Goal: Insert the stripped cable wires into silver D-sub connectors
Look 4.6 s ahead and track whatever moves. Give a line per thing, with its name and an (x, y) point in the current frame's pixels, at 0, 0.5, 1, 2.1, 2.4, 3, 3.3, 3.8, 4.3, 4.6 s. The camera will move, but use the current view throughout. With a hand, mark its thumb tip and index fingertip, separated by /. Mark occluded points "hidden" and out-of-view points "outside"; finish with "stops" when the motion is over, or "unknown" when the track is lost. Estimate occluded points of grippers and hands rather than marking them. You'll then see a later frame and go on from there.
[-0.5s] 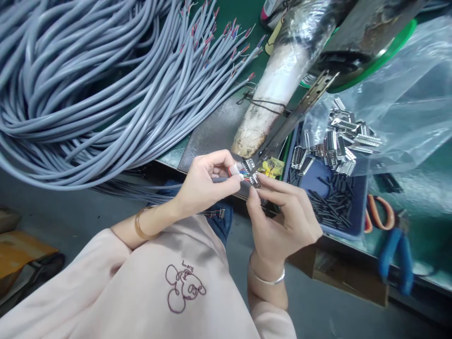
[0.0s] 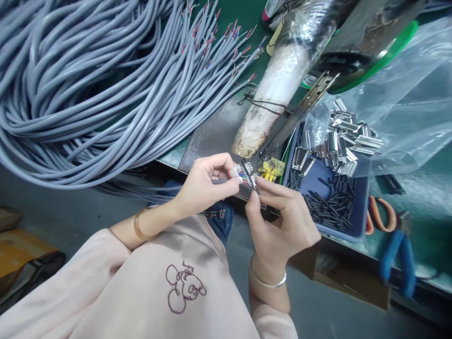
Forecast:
grey cable with stripped wires: (229, 178) (224, 179) (224, 179) (225, 182) (224, 188) (212, 205) (218, 204) (221, 205) (226, 197) (221, 194)
silver D-sub connector: (250, 175) (251, 174) (247, 175) (249, 176) (250, 185) (243, 201) (243, 201) (240, 202) (249, 191) (240, 187)
left hand: (244, 184)/(232, 181) (242, 184)/(234, 183) (238, 186)/(232, 184) (238, 184)/(232, 183) (237, 193)/(231, 190) (232, 219)/(223, 204) (232, 211)/(231, 217) (233, 217)/(233, 217) (251, 216)/(239, 207) (244, 207)/(228, 197)
right hand: (250, 190)/(253, 201) (248, 185)/(252, 193) (244, 191)/(247, 202) (245, 189)/(250, 200) (265, 201)/(262, 211) (248, 201)/(253, 213) (251, 201)/(257, 209) (241, 208)/(238, 198) (324, 242)/(321, 236) (278, 212)/(286, 214)

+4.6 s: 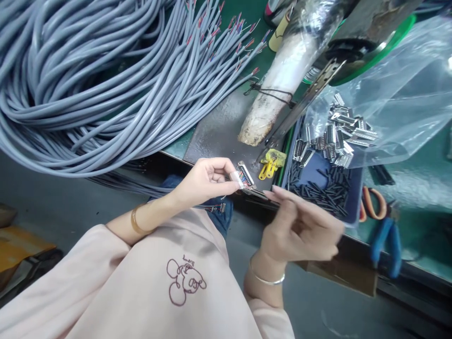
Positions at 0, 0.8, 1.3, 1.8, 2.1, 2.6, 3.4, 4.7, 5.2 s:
grey cable with stripped wires: (227, 182) (231, 168) (230, 169) (229, 178) (226, 179) (227, 169) (231, 169) (232, 202) (228, 188)
silver D-sub connector: (246, 174) (254, 160) (254, 159) (255, 170) (250, 171) (250, 161) (253, 160) (259, 198) (251, 174)
left hand: (250, 193)/(234, 185) (248, 167)/(237, 167) (249, 169)/(237, 167) (253, 182)/(242, 181) (246, 182)/(236, 181) (247, 172)/(236, 170) (249, 168)/(241, 169) (238, 206)/(256, 209) (241, 187)/(246, 194)
right hand: (282, 197)/(291, 197) (252, 178)/(256, 184) (252, 178)/(253, 186) (258, 181)/(260, 178) (294, 186)/(289, 184) (251, 181)/(255, 184) (253, 176)/(257, 180) unknown

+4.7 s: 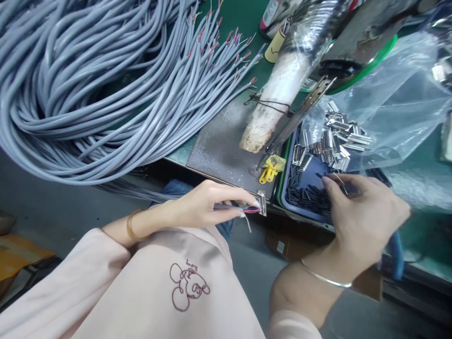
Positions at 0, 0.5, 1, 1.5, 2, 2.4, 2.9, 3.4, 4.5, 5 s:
grey cable with stripped wires: (237, 206) (232, 193) (232, 195) (229, 199) (226, 197) (226, 194) (229, 182) (236, 170) stops
silver D-sub connector: (262, 202) (254, 179) (253, 181) (255, 188) (257, 190) (251, 184) (250, 173) (255, 164) stops
small black sleeve: hidden (281, 198) (257, 196) (250, 204) (248, 207) hidden hidden hidden hidden hidden
thin solder wire: hidden hidden (281, 159) (279, 164) (276, 169) (278, 170) (275, 175) hidden hidden hidden
left hand: (242, 210)/(260, 213) (245, 192)/(250, 198) (245, 194)/(248, 201) (248, 209)/(248, 202) (245, 208)/(241, 206) (245, 202)/(236, 199) (246, 188)/(235, 184) (253, 176)/(241, 172) stops

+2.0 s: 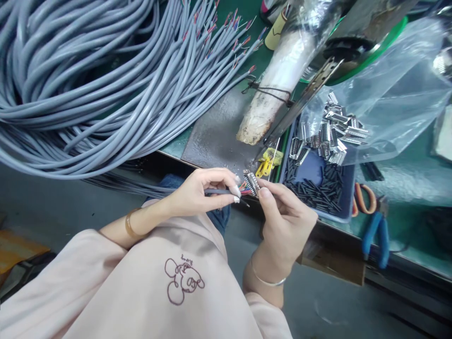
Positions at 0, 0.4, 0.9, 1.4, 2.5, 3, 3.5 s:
grey cable with stripped wires: (221, 191) (221, 188) (225, 176) (232, 164) (231, 163) (232, 163) (236, 160)
silver D-sub connector: (253, 184) (247, 178) (246, 166) (252, 157) (249, 156) (249, 156) (254, 156)
left hand: (240, 202)/(236, 200) (240, 196)/(231, 193) (241, 182)/(230, 178) (249, 170)/(236, 165) (250, 171)/(236, 166) (251, 168)/(237, 165) (253, 167)/(238, 163)
right hand: (257, 188)/(254, 182) (254, 193)/(253, 185) (283, 194)/(293, 189) (256, 177)/(259, 182) (276, 176)/(277, 173) (254, 177)/(258, 182) (255, 170)/(258, 174)

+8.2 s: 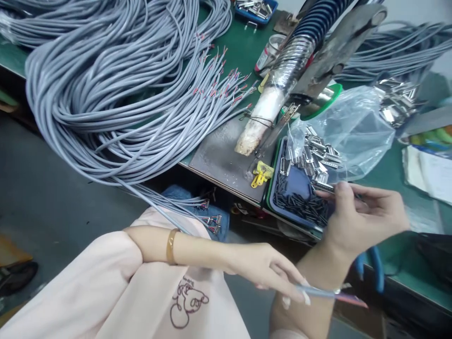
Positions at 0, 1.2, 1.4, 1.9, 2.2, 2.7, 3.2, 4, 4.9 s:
grey cable with stripped wires: (314, 292) (231, 192) (231, 189) (230, 190) (231, 190) (220, 190) (220, 186) (224, 190) (235, 192)
silver D-sub connector: (324, 187) (267, 184) (299, 186) (264, 185) (276, 188) (249, 195) (237, 191) (243, 206) (256, 181)
left hand: (320, 332)/(318, 298) (244, 198)/(237, 195) (242, 189)/(240, 190) (242, 191)/(234, 191) (241, 192)/(234, 190) (246, 199)/(241, 196) (244, 194)/(238, 195) (245, 202)/(236, 200) (245, 192)/(239, 191)
right hand: (332, 178)/(345, 192) (265, 193)/(265, 191) (302, 194)/(301, 199) (260, 194)/(263, 194) (278, 195)/(279, 198) (260, 194)/(264, 205) (236, 198)/(237, 202) (253, 202)/(259, 214) (253, 191)/(254, 191)

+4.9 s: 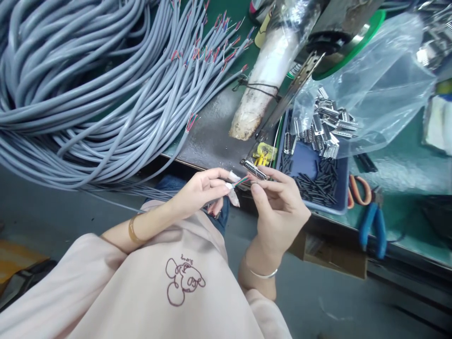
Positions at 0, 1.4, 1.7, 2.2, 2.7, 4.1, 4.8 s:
grey cable with stripped wires: (230, 186) (230, 186) (230, 188) (231, 188) (231, 188) (221, 180) (226, 164)
silver D-sub connector: (254, 170) (253, 169) (250, 170) (245, 171) (247, 173) (255, 178) (252, 164)
left hand: (242, 189)/(235, 184) (239, 186)/(230, 193) (243, 189)/(232, 194) (245, 190)/(232, 194) (243, 194)/(231, 193) (232, 183)/(225, 185) (241, 167)/(228, 166)
right hand: (251, 183)/(252, 183) (247, 184)/(249, 181) (245, 184)/(247, 184) (242, 184)/(242, 185) (244, 187)/(241, 185) (254, 188)/(259, 191) (252, 180)/(255, 186)

